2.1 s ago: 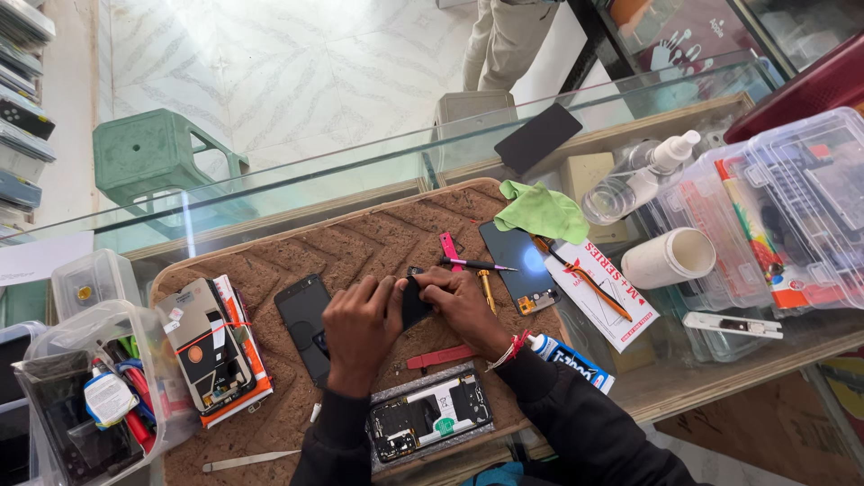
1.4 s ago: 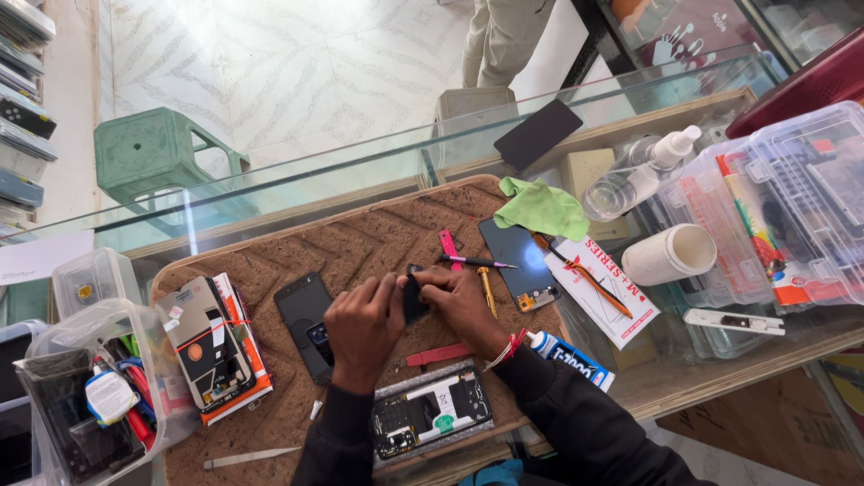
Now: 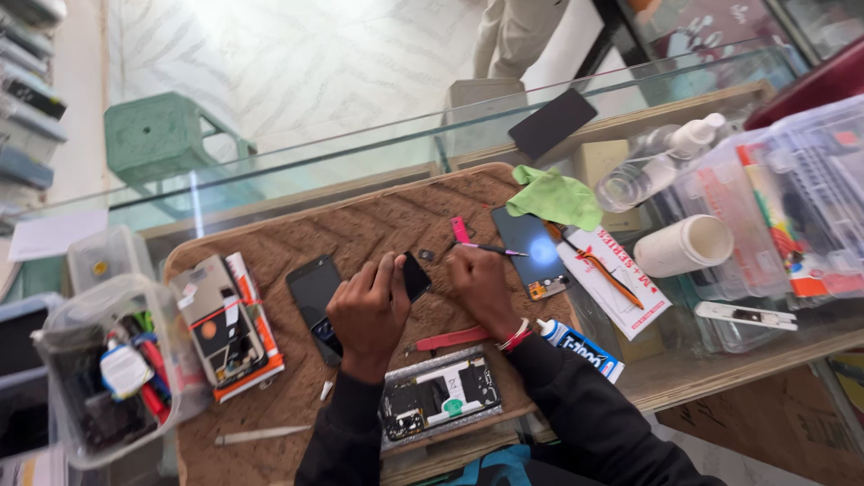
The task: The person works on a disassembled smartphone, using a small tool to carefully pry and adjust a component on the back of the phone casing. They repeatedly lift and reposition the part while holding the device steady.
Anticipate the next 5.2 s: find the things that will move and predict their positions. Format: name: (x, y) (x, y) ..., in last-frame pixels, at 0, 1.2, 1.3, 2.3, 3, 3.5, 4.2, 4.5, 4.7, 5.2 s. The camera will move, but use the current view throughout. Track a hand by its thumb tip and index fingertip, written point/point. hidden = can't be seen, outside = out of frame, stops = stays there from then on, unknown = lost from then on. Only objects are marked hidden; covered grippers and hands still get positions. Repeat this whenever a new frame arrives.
black phone back cover: (412, 279) (418, 279) (416, 279) (428, 285) (428, 278) (415, 282) (424, 284) stops
right hand: (452, 253)/(459, 270) (431, 267)/(420, 266) (430, 268)/(419, 265) (437, 272)/(433, 287) (439, 273)/(426, 273) stops

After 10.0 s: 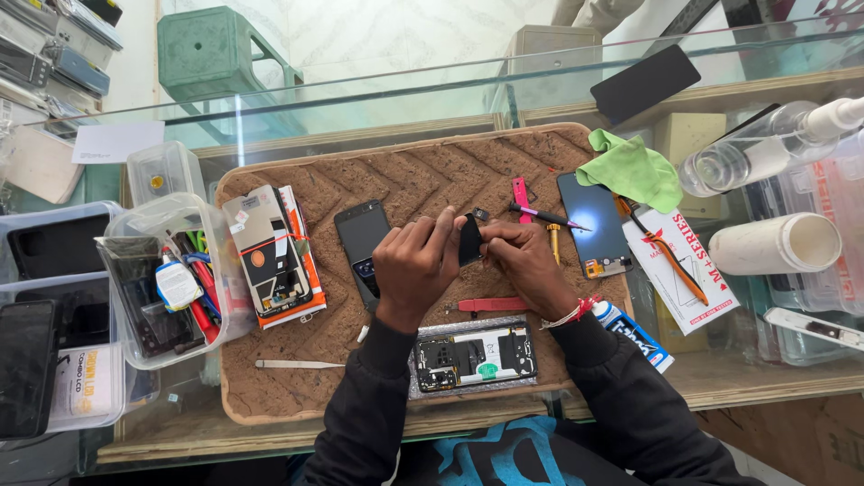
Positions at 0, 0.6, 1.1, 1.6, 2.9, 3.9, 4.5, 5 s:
black phone back cover: (468, 242) (467, 245) (474, 245) (466, 243) (459, 240) (478, 235) (475, 244) (447, 243)
left hand: (468, 226)/(459, 214) (460, 216)/(453, 206) (466, 221)/(458, 209) (461, 220)/(452, 209) (452, 215)/(443, 204) (472, 225)/(462, 213) (471, 224)/(460, 211) (423, 206)/(421, 204)
right hand: (490, 245)/(472, 238) (484, 248)/(470, 239) (483, 247)/(473, 244) (483, 244)/(465, 235) (480, 244)/(460, 232) (480, 239)/(486, 237) (476, 249)/(488, 245) (476, 256)/(487, 253)

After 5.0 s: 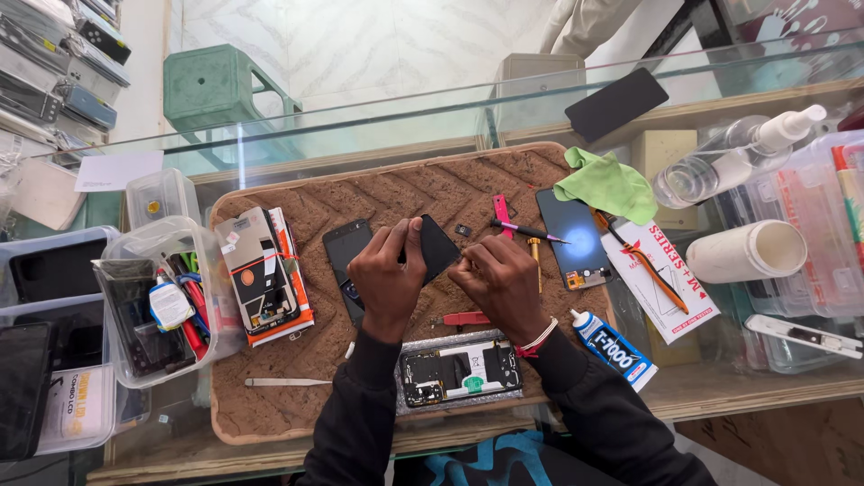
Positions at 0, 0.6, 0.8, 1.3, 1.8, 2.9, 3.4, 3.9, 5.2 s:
black phone back cover: (432, 252) (409, 243) (420, 246) (449, 254) (466, 291) (479, 293) (479, 295) (481, 292) (484, 309)
left hand: (407, 217)/(406, 216) (385, 212)/(383, 210) (401, 216)/(401, 214) (428, 222)/(427, 221) (451, 240)/(457, 226) (436, 248)/(443, 245) (439, 249)/(448, 247) (440, 250)/(449, 247) (449, 253)/(447, 254)
right hand: (460, 264)/(471, 261) (475, 240)/(486, 250) (471, 239)/(470, 228) (468, 249)/(462, 241) (472, 247)/(466, 250) (467, 257)/(476, 259) (467, 259)/(475, 260) (470, 257)/(473, 258) (463, 265)/(477, 265)

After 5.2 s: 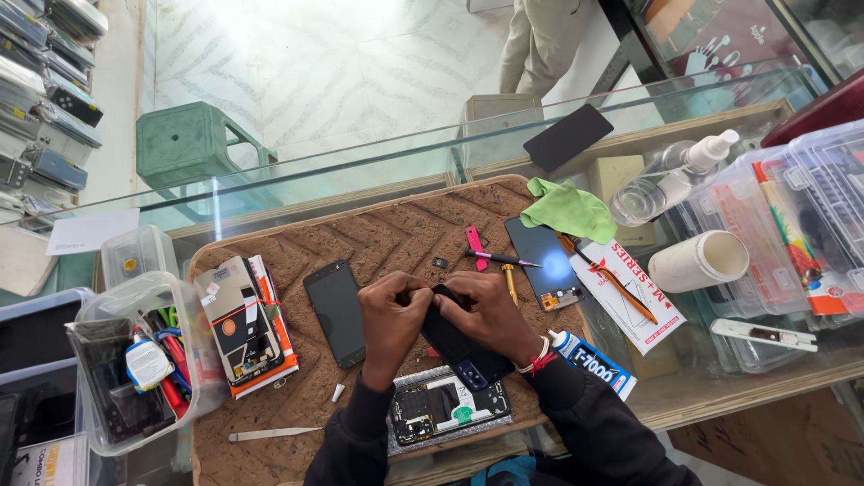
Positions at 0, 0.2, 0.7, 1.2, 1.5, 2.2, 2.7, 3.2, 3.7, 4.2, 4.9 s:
black phone back cover: (463, 342) (455, 343) (455, 334) (456, 333) (454, 335) (460, 333) (455, 340) (454, 335) (442, 271) (459, 260) (449, 330)
left hand: (425, 291)/(423, 291) (419, 289)/(428, 285) (414, 294)/(423, 284) (414, 291)/(421, 284) (405, 287)/(420, 283) (421, 293)/(416, 286) (374, 275)/(377, 288) (418, 288)/(421, 280) (386, 274)/(388, 245) (401, 287)/(406, 273) (423, 284)/(428, 272)
right hand: (438, 300)/(452, 300) (434, 307)/(447, 310) (438, 297)/(450, 300) (438, 298)/(443, 297) (439, 297)/(447, 303) (439, 296)/(455, 303) (445, 295)/(442, 306) (438, 300)/(436, 307) (486, 247)/(477, 232) (496, 243)/(490, 240) (441, 294)/(434, 293)

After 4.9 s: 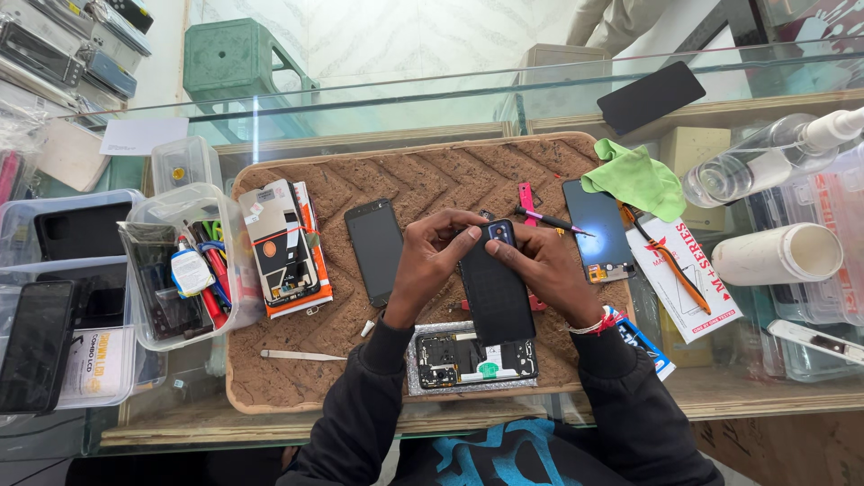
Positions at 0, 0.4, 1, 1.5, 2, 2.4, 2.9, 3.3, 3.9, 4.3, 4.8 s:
black phone back cover: (495, 283) (486, 275) (495, 231) (552, 214) (532, 227) (522, 233) (526, 231) (521, 234) (523, 235) (527, 232) (519, 237)
left hand: (476, 232)/(482, 221) (460, 222)/(465, 216) (445, 210)/(445, 197) (482, 232)/(488, 220) (482, 236)/(490, 232) (478, 240)/(480, 238) (482, 239)/(492, 234) (477, 241)/(480, 238) (475, 242)/(481, 237) (477, 241)/(487, 233) (474, 242)/(479, 234)
right hand: (493, 245)/(483, 244) (515, 223)/(491, 230) (533, 216)/(521, 196) (526, 216)/(531, 208) (506, 238)/(507, 231) (496, 245)/(502, 234) (500, 243)/(504, 237) (494, 246)/(500, 237) (496, 246)/(502, 237) (499, 242)/(501, 237) (492, 246)/(499, 240)

